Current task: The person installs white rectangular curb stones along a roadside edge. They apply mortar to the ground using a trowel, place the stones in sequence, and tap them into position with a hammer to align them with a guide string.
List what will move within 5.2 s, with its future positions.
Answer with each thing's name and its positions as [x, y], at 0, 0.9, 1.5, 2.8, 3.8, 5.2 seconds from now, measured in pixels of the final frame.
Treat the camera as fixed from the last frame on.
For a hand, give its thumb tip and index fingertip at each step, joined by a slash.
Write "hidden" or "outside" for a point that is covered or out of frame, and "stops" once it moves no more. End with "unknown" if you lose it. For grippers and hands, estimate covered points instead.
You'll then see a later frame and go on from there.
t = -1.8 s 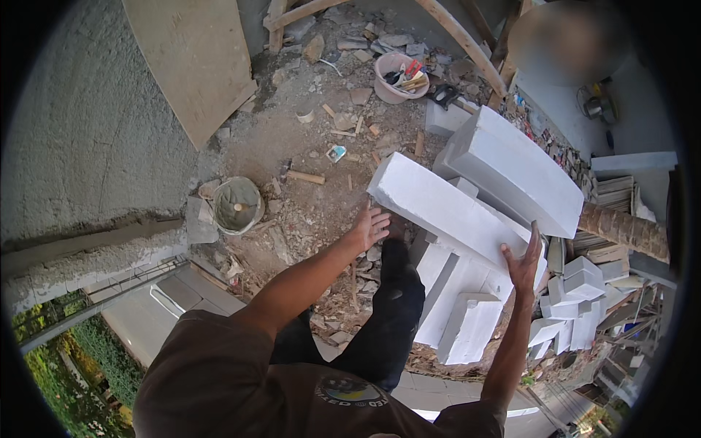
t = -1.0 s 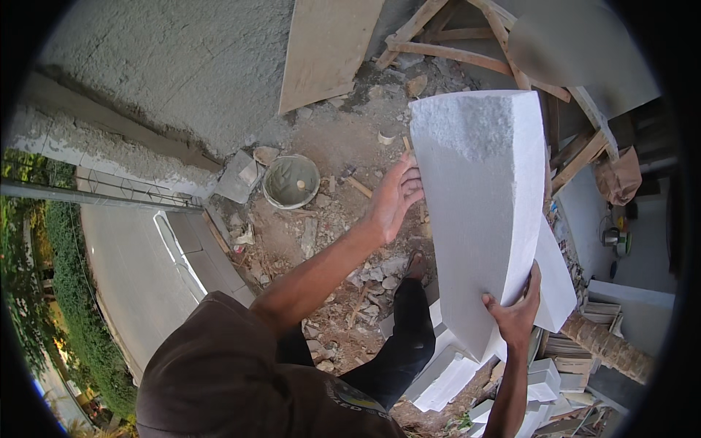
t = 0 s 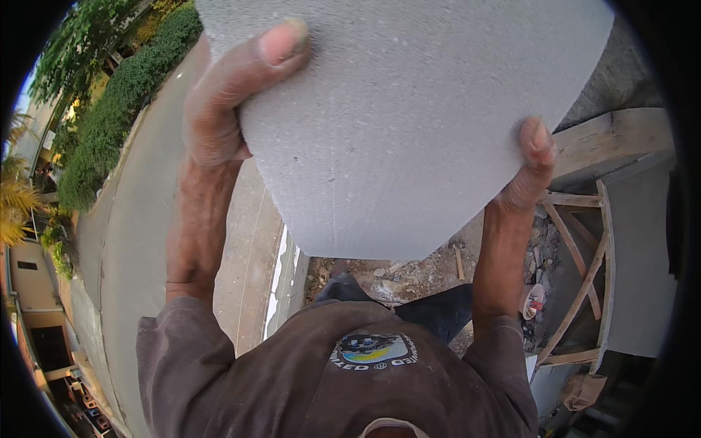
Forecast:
large white rectangular block: [400, 115] [153, 41] [222, 130] [292, 161] [295, 164] [298, 168]
left hand: [258, 52]/[282, 23] [109, 103]/[46, 99] [217, 152]/[182, 118] [301, 170]/[279, 144] [305, 173]/[283, 148] [308, 176]/[286, 151]
right hand: [529, 133]/[504, 123] [245, 95]/[185, 96] [413, 201]/[411, 201] [419, 280]/[418, 282] [412, 271]/[410, 274] [405, 270]/[403, 273]

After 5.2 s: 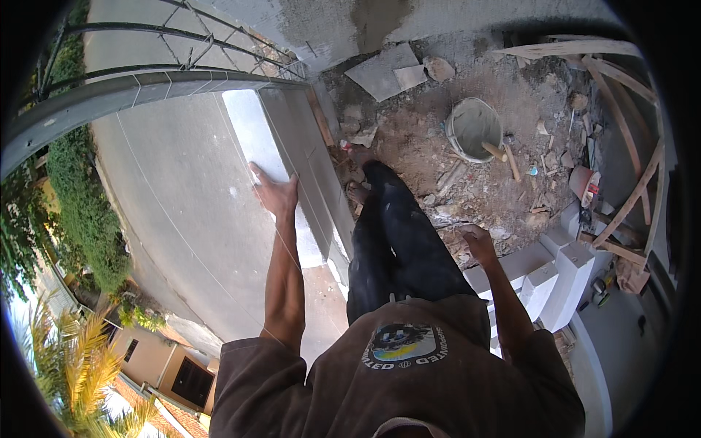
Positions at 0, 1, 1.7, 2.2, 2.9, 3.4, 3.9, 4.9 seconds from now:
hammer with wooden handle: [512, 160] [512, 160] [512, 160] [512, 160] [511, 150] [498, 199] [479, 175] [389, 86]
left hand: [298, 175]/[250, 166] [299, 173]/[254, 164] [286, 232]/[275, 219] [273, 312]/[263, 306] [269, 347]/[259, 344] [278, 301]/[270, 293] [299, 217]/[275, 214] [323, 192]/[289, 174]
right hand: [463, 233]/[461, 230] [450, 234]/[446, 230] [451, 249]/[449, 249] [494, 203]/[497, 194] [508, 162]/[517, 155] [494, 208]/[499, 215] [483, 209]/[485, 215] [437, 108]/[447, 105]

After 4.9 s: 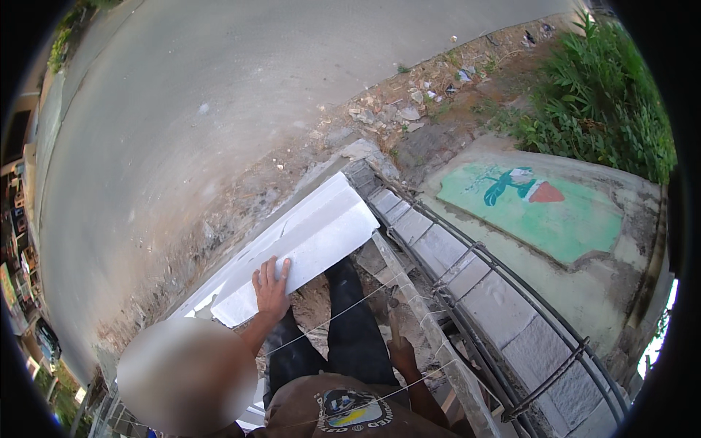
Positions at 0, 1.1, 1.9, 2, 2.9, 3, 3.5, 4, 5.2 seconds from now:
hammer with wooden handle: [394, 318] [352, 276] [340, 261] [339, 260] [343, 288] [343, 286] [335, 277] [323, 267] [322, 263]
left hand: [284, 292]/[288, 260] [283, 295]/[284, 261] [283, 293]/[285, 257] [284, 293]/[285, 256] [257, 301]/[248, 265] [256, 301]/[247, 265] [252, 298]/[243, 264] [254, 300]/[245, 265] [233, 306]/[222, 276]
right hand: [389, 341]/[392, 343] [346, 302]/[356, 294] [342, 285]/[352, 281] [342, 284]/[351, 281] [335, 263]/[328, 266] [332, 261]/[325, 264] [311, 275]/[322, 274] [309, 272]/[318, 270] [315, 272]/[325, 271]

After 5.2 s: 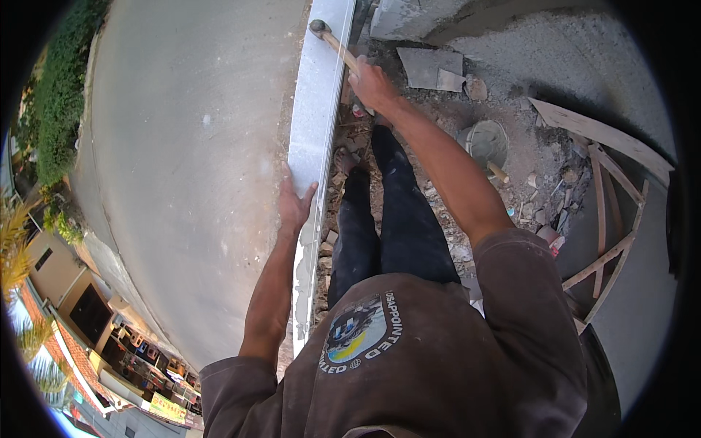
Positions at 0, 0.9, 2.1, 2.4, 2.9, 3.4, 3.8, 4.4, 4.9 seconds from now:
hammer with wooden handle: [335, 45] [336, 120] [328, 77] [333, 62] [371, 69] [362, 65] [381, 74] [331, 147] [330, 146]
right hand: [350, 75]/[360, 70] [356, 145]/[364, 137] [340, 105]/[351, 101] [330, 89]/[340, 95] [361, 75]/[351, 88] [357, 62]/[346, 71] [367, 92]/[369, 100] [358, 169]/[361, 160] [357, 166]/[361, 158]

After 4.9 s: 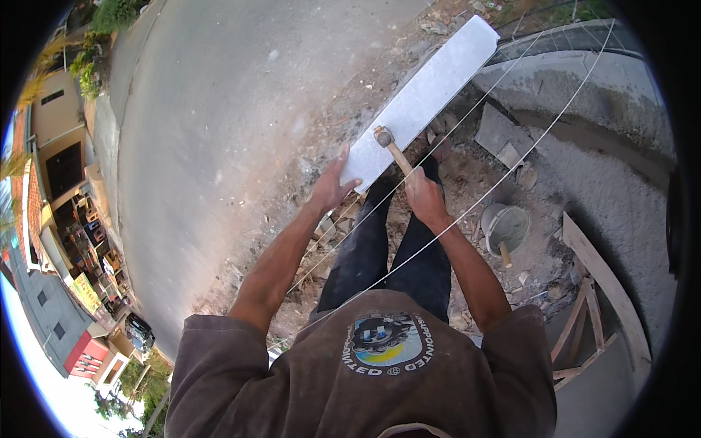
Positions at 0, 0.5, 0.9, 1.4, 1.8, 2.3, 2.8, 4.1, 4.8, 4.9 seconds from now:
hammer with wooden handle: [395, 151] [396, 151] [396, 143] [410, 144] [476, 245] [469, 276] [470, 259] stops
trowel with wooden handle: [504, 251] [504, 251] [504, 251] [504, 251] [504, 251] [504, 251] [504, 243] [504, 240] [510, 140] [499, 103]
left hand: [360, 180]/[344, 147] [359, 156]/[358, 140] [357, 156]/[357, 143] [349, 149]/[349, 138] [305, 115]/[305, 94] [431, 296]/[431, 275] [402, 271]/[394, 256] [354, 272]/[347, 261] [340, 279]/[335, 266] [334, 281]/[329, 269]
right hand: [407, 183]/[415, 178] [406, 182]/[416, 180] [401, 172]/[411, 172] [410, 177]/[421, 178] [450, 255]/[454, 258] [450, 280]/[454, 277] [494, 238]/[490, 242] [484, 240]/[485, 237] [482, 149]/[487, 138] [473, 113]/[473, 106]

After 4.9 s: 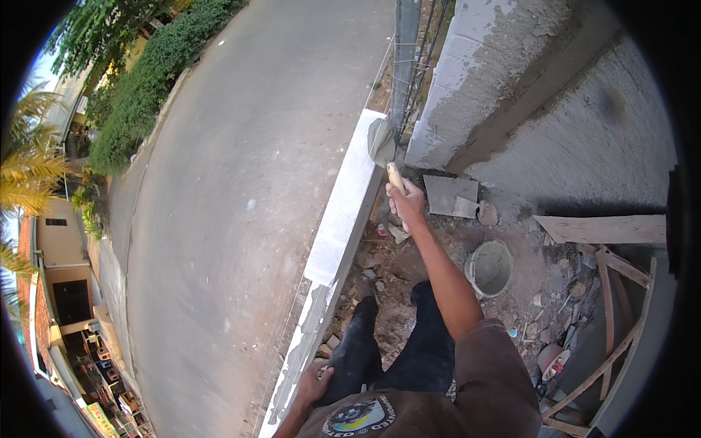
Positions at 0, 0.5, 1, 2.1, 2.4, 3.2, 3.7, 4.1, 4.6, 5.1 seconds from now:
trowel with wooden handle: [391, 164] [366, 152] [361, 192] [389, 123] [378, 159] [368, 215] [457, 251] [484, 280] stops
left hand: [333, 369]/[328, 363] [332, 378]/[328, 372] [329, 373]/[327, 366] [327, 380]/[327, 376] [327, 378]/[328, 377] [327, 366]/[326, 362] [336, 348]/[332, 343] [346, 330]/[342, 325] [369, 302]/[365, 300] [376, 284]/[373, 279]
right hand: [390, 185]/[390, 181] [367, 159]/[360, 162] [364, 201]/[353, 207] [400, 131]/[412, 136] [392, 167]/[404, 169] [372, 233]/[376, 239] [452, 274]/[461, 267] [482, 283]/[481, 285] [401, 371]/[401, 368] [368, 437]/outside

